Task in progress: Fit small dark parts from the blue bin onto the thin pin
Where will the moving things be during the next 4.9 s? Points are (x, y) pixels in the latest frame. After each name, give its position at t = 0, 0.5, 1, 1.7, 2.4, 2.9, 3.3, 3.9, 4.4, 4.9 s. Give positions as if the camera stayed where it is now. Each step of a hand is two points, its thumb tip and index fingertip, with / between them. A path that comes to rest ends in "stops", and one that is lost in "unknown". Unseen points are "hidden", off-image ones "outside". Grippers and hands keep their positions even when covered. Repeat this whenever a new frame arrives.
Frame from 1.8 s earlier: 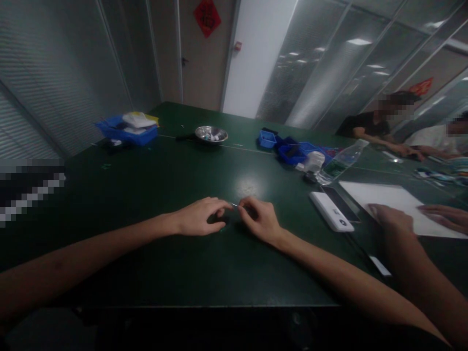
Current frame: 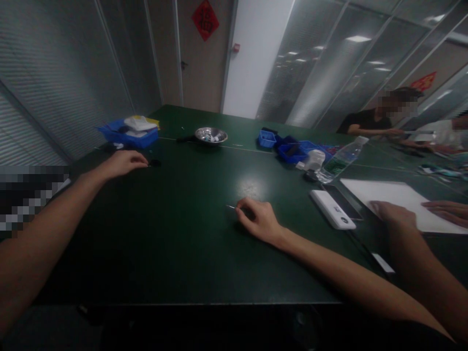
small black part: (154, 163) (154, 163) (154, 163) (158, 162) (161, 160) (183, 170) (221, 208) (223, 210) stops
left hand: (149, 167)/(147, 163) (150, 160)/(145, 156) (158, 160)/(154, 155) (158, 164)/(154, 159) (160, 165)/(164, 161) (182, 172)/(184, 169) (218, 212)/(219, 211) (221, 214)/(225, 209) stops

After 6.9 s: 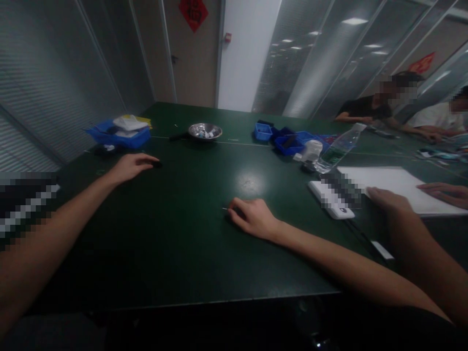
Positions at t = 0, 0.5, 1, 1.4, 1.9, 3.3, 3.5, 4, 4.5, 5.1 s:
left hand: (156, 168)/(158, 160) (141, 166)/(131, 165) (139, 163)/(137, 158) (151, 163)/(150, 158) (149, 163)/(147, 159) (154, 163)/(155, 159) (155, 163)/(156, 160) (155, 163)/(156, 160) (155, 163)/(155, 159) (155, 163)/(155, 156)

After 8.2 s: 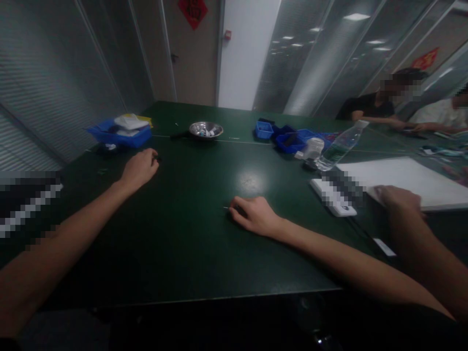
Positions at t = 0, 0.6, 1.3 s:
small black part: (159, 159) (160, 156) (220, 203)
left hand: (158, 162)/(157, 156) (163, 161)/(159, 148) (214, 207)/(221, 203)

